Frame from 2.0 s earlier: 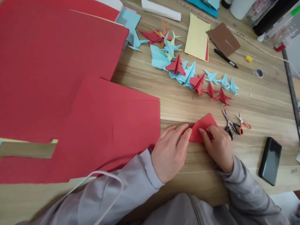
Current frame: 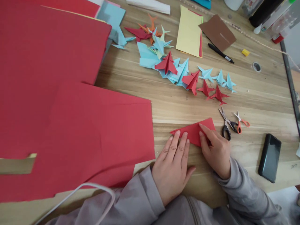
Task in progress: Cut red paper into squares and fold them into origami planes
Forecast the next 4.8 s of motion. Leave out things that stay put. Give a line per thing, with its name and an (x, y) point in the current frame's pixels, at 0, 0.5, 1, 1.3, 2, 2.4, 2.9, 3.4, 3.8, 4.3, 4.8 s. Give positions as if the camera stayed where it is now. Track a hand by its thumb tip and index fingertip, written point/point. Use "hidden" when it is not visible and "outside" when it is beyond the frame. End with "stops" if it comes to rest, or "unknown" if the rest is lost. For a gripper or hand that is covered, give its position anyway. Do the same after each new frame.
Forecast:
left hand: (195, 165)/(189, 140) (196, 167)/(190, 140) (196, 167)/(190, 139) (196, 167)/(190, 139) (196, 166)/(189, 139) (196, 166)/(189, 140) (196, 166)/(189, 140) (196, 166)/(190, 140) (195, 167)/(189, 140) (196, 163)/(188, 137) (193, 158)/(181, 133)

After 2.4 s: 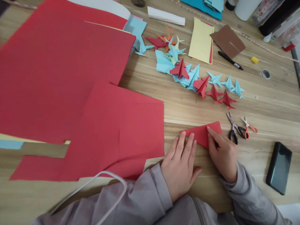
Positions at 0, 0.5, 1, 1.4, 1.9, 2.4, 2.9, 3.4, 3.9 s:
left hand: (202, 168)/(196, 141) (202, 168)/(196, 141) (202, 168)/(196, 142) (201, 168)/(196, 142) (202, 165)/(195, 139) (199, 160)/(189, 134) (203, 169)/(200, 140) (193, 137)/(189, 116) (203, 179)/(202, 146)
right hand: (211, 136)/(206, 128) (211, 135)/(206, 128) (211, 135)/(206, 128) (211, 136)/(205, 128) (206, 136)/(207, 128) (206, 138)/(206, 128) (209, 135)/(205, 128) (201, 144)/(203, 131) (200, 147)/(203, 132)

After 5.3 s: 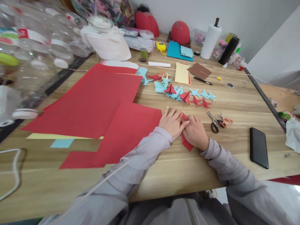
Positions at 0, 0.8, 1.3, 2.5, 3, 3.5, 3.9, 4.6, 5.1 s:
small folded red paper: (186, 130) (188, 122) (189, 123) (186, 120) (187, 135) (189, 135) (189, 137) (186, 133) (187, 133)
left hand: (188, 121)/(184, 114) (188, 124)/(184, 115) (190, 124)/(185, 117) (184, 140)/(187, 135) (184, 139)/(188, 133) (184, 128)/(184, 127) (185, 127)/(184, 125) (185, 155)/(185, 146) (176, 129)/(183, 125)
right hand: (182, 126)/(182, 122) (182, 136)/(183, 135) (181, 139)/(182, 135) (183, 133)/(181, 128) (183, 118)/(183, 119) (188, 118)/(183, 112) (185, 119)/(182, 114) (187, 119)/(182, 114) (188, 118)/(183, 112)

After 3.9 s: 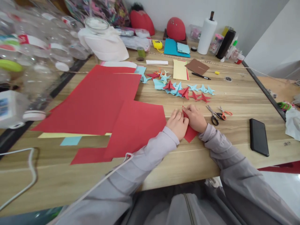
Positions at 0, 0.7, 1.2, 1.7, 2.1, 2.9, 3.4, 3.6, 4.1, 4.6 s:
small folded red paper: (190, 131) (187, 127) (187, 127) (189, 127) (192, 127) (194, 128) (186, 117) stops
left hand: (185, 122)/(185, 119) (187, 147)/(187, 139) (177, 124)/(184, 120) (183, 126)/(185, 124) (186, 128)/(188, 129) (187, 130)/(190, 130) (185, 125)/(186, 125) (178, 120)/(181, 120) (177, 120)/(182, 116) (184, 123)/(185, 124)
right hand: (185, 114)/(182, 109) (187, 114)/(182, 109) (188, 112)/(183, 107) (189, 120)/(184, 113) (194, 118)/(184, 114) (190, 118)/(182, 117) (188, 125)/(186, 129) (192, 123)/(189, 126) (195, 121)/(192, 124) (190, 125)/(190, 127)

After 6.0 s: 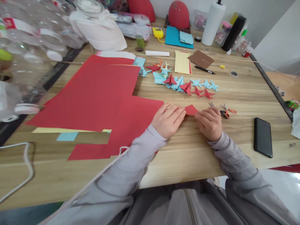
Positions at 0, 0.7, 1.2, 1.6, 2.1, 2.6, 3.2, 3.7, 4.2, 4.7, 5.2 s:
small folded red paper: (190, 111) (193, 112) (192, 114) (191, 112) (195, 110) (193, 110) (196, 111) (193, 115) (193, 115) (195, 114) (197, 115)
left hand: (179, 116)/(185, 115) (182, 117)/(185, 109) (184, 119)/(184, 103) (184, 118)/(185, 111) (186, 119)/(186, 118) (189, 117)/(178, 116) (191, 121)/(181, 110) (194, 123)/(187, 124) (191, 117)/(187, 124) (193, 120)/(187, 124) (187, 112)/(187, 127)
right hand: (198, 117)/(193, 118) (202, 114)/(199, 113) (204, 119)/(197, 119) (197, 117)/(197, 107) (197, 116)/(197, 117) (195, 116)/(203, 116) (196, 116)/(196, 114) (191, 122)/(192, 119) (189, 121)/(191, 119) (191, 120)/(193, 116) (193, 119)/(194, 114)

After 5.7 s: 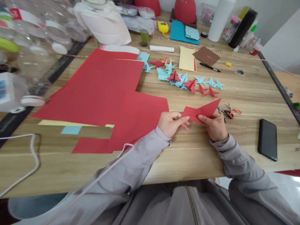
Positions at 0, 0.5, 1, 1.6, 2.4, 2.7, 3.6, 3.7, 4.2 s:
small folded red paper: (201, 112) (197, 116) (195, 115) (194, 114) (187, 108) (193, 113) (194, 109) (197, 107) (189, 107)
left hand: (194, 116)/(188, 123) (199, 127)/(192, 126) (197, 122)/(190, 124) (198, 126)/(192, 127) (189, 117)/(184, 117) (198, 124)/(194, 121) (188, 116)/(181, 108) (183, 111)/(176, 106) (184, 111)/(185, 112)
right hand: (198, 116)/(200, 112) (194, 123)/(195, 118) (190, 126)/(191, 124) (191, 126)/(191, 125) (203, 111)/(208, 117) (192, 121)/(192, 124) (197, 116)/(207, 121) (199, 115)/(208, 120) (208, 110)/(209, 121)

